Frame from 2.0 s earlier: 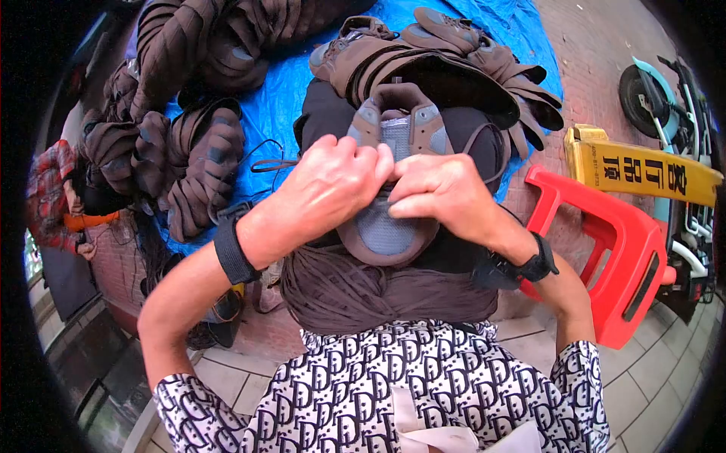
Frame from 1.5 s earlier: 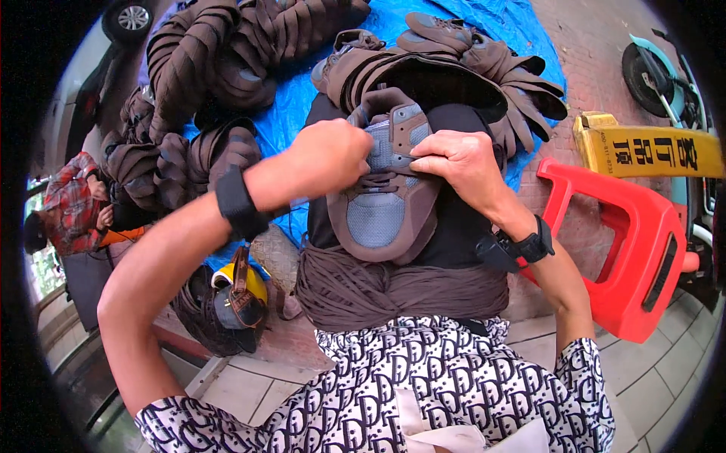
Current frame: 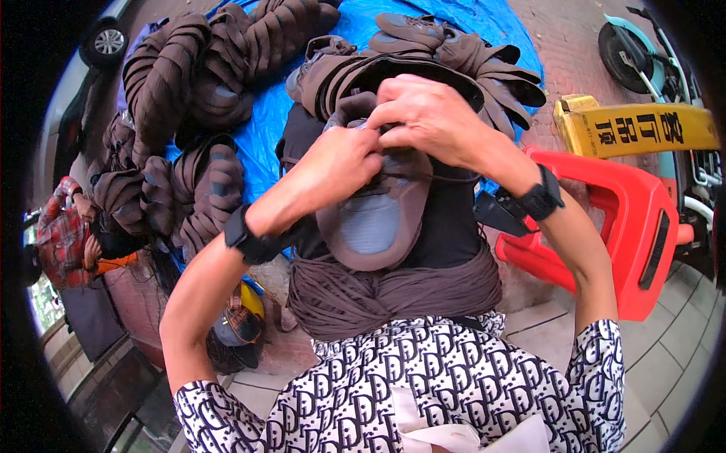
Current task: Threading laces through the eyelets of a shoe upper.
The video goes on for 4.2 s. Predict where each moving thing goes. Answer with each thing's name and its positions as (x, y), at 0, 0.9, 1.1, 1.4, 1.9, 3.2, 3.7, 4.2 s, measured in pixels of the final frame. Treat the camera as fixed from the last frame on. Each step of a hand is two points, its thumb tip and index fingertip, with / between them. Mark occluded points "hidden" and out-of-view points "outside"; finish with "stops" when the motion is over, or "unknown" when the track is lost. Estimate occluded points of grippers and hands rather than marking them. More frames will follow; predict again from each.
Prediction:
brown and grey mesh shoe upper: (372, 190) (385, 178) (385, 178) (385, 178) (385, 178) (375, 185) stops
dark brown shoelace: (380, 183) (373, 152) (367, 155) (379, 157) (382, 159) (371, 177) (376, 176) (375, 171)
left hand: (374, 160)/(368, 162) (130, 207)/(126, 192) (116, 231)/(114, 217) (137, 187)/(140, 175) (170, 145)/(171, 138) (346, 168)/(350, 152) (352, 161)/(350, 157) (374, 132)/(376, 128)
right hand: (387, 141)/(388, 130) (546, 81)/(540, 85) (599, 87)/(590, 85) (621, 90)/(612, 83) (631, 88)/(619, 79) (401, 139)/(398, 142) (403, 140)/(401, 131) (404, 136)/(414, 134)

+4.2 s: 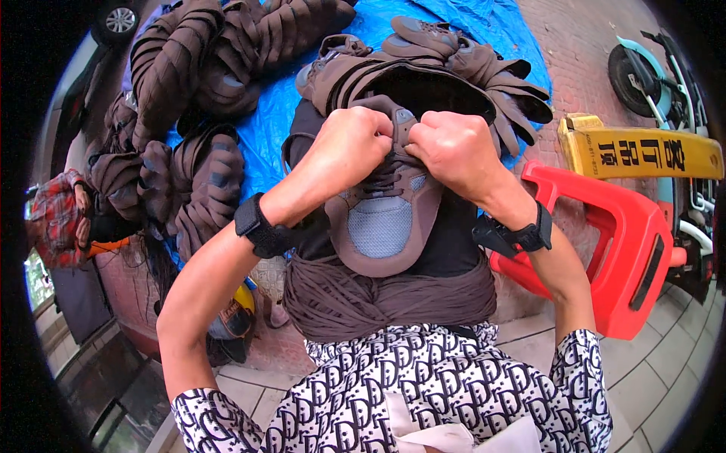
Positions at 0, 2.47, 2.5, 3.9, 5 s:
brown and grey mesh shoe upper: (382, 190) (380, 184) (382, 185) (402, 180) (408, 188)
dark brown shoelace: (383, 179) (372, 164) (374, 164) (396, 157) (406, 162)
left hand: (386, 139)/(388, 135) (97, 97)/(109, 72) (122, 83)/(135, 60) (368, 136)/(367, 127) (382, 141)/(378, 140)
right hand: (415, 147)/(426, 146) (615, 36)/(596, 27) (582, 37)/(564, 29) (406, 132)/(415, 123) (406, 124)/(414, 113)

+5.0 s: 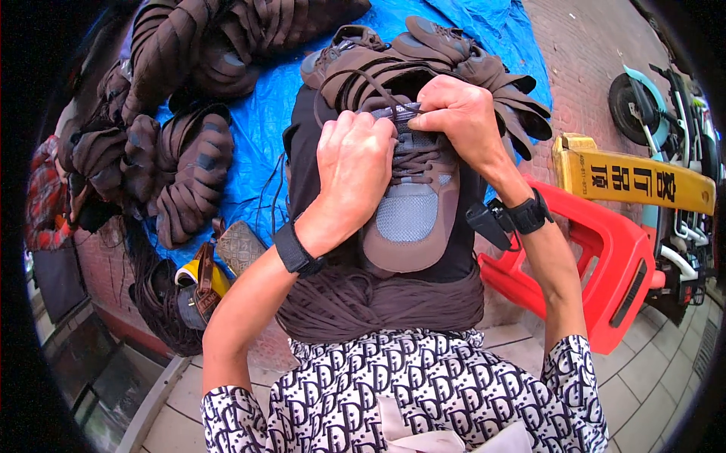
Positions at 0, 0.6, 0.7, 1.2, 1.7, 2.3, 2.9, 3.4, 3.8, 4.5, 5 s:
brown and grey mesh shoe upper: (408, 189) (408, 189) (407, 188) (408, 185) (409, 183) (401, 180) (390, 176) (394, 175) (402, 174) (404, 179) (404, 181)
dark brown shoelace: (412, 163) (407, 164) (407, 164) (410, 161) (413, 158) (403, 158) (387, 152) (388, 154) (396, 154) (397, 161) (399, 164)
left hand: (390, 139)/(386, 138) (389, 146)/(388, 142) (392, 148)/(391, 142) (393, 142)/(390, 138) (390, 133)/(395, 129) (390, 124)/(389, 90) (369, 135)/(373, 123) (370, 132)/(379, 113) (381, 132)/(388, 114) (384, 137)/(391, 118) (384, 138)/(396, 113)
right hand: (416, 125)/(426, 115) (415, 127)/(423, 117) (415, 126)/(422, 115) (415, 124)/(422, 113) (411, 128)/(426, 119) (408, 132)/(421, 118) (510, 100)/(495, 89) (406, 134)/(405, 126) (414, 132)/(421, 127) (408, 136)/(409, 131) (410, 145)/(411, 138)

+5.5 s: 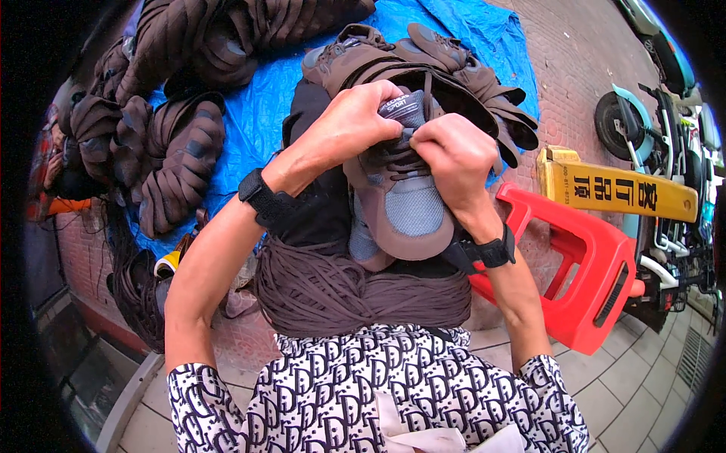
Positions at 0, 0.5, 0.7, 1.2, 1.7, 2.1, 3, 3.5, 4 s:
left hand: (395, 130)/(401, 106) (395, 131)/(402, 106) (396, 132)/(404, 107) (403, 137)/(410, 117) (404, 134)/(408, 112) (401, 130)/(403, 108) (394, 122)/(391, 113) (379, 113)/(391, 87) (390, 129)/(390, 121)
right hand: (420, 140)/(424, 139) (420, 145)/(421, 138) (419, 143)/(424, 137) (413, 139)/(416, 125) (417, 131)/(416, 120) (429, 131)/(430, 121) (413, 133)/(411, 124) (417, 121)/(401, 98) (424, 126)/(413, 110)

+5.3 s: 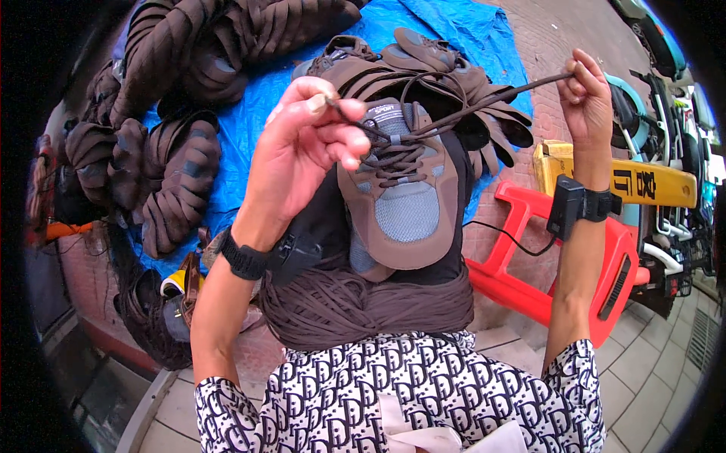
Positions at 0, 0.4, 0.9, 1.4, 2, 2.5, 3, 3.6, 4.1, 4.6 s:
brown and grey mesh shoe upper: (402, 182) (401, 181) (401, 182) (397, 180) (391, 195) (395, 192) (391, 191) (389, 208) (398, 221) (384, 218)
dark brown shoelace: (398, 154) (401, 150) (397, 152) (400, 149) (385, 157) (387, 160) (386, 160) (381, 179) (393, 184) (380, 193)
left hand: (302, 98)/(321, 96) (63, 177)/(63, 155) (127, 160)/(134, 139) (110, 140)/(117, 124) (125, 175)/(131, 165) (118, 137)/(128, 124) (183, 155)/(184, 144) (372, 137)/(374, 128) (364, 141)/(366, 136) (373, 136)/(373, 134)
right hand: (578, 66)/(572, 48) (621, 64)/(617, 48) (604, 87)/(599, 75) (636, 63)/(633, 48) (570, 67)/(565, 48) (575, 87)/(571, 74) (538, 97)/(535, 89) (402, 146)/(387, 122) (426, 163)/(412, 132) (408, 165)/(396, 162)

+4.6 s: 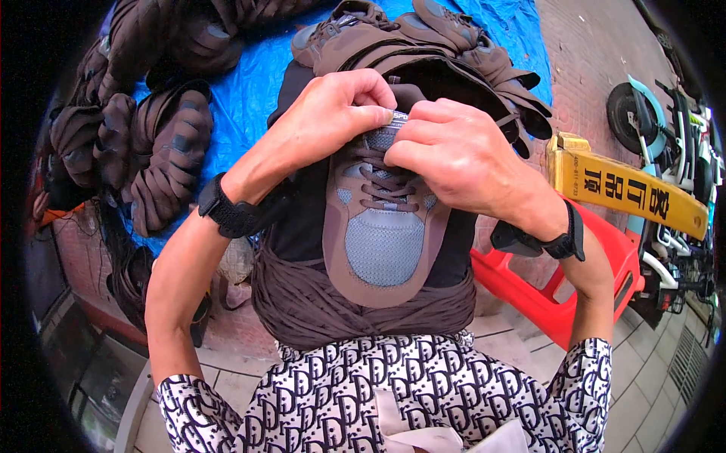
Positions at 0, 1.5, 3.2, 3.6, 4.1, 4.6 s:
brown and grey mesh shoe upper: (387, 198) (387, 179) (395, 187) (368, 175) (359, 173) (367, 175)
dark brown shoelace: (387, 185) (388, 159) (389, 179) (373, 167) (378, 167) (388, 168)
left hand: (383, 117)/(383, 114) (111, 128)/(117, 114) (356, 143)/(362, 127) (356, 127)/(346, 125) (377, 128)/(377, 121) (400, 113)/(401, 109)
right hand: (423, 156)/(410, 153) (626, 140)/(625, 126) (389, 145)/(385, 142) (434, 134)/(435, 117) (424, 132)/(422, 123) (424, 132)/(431, 129)

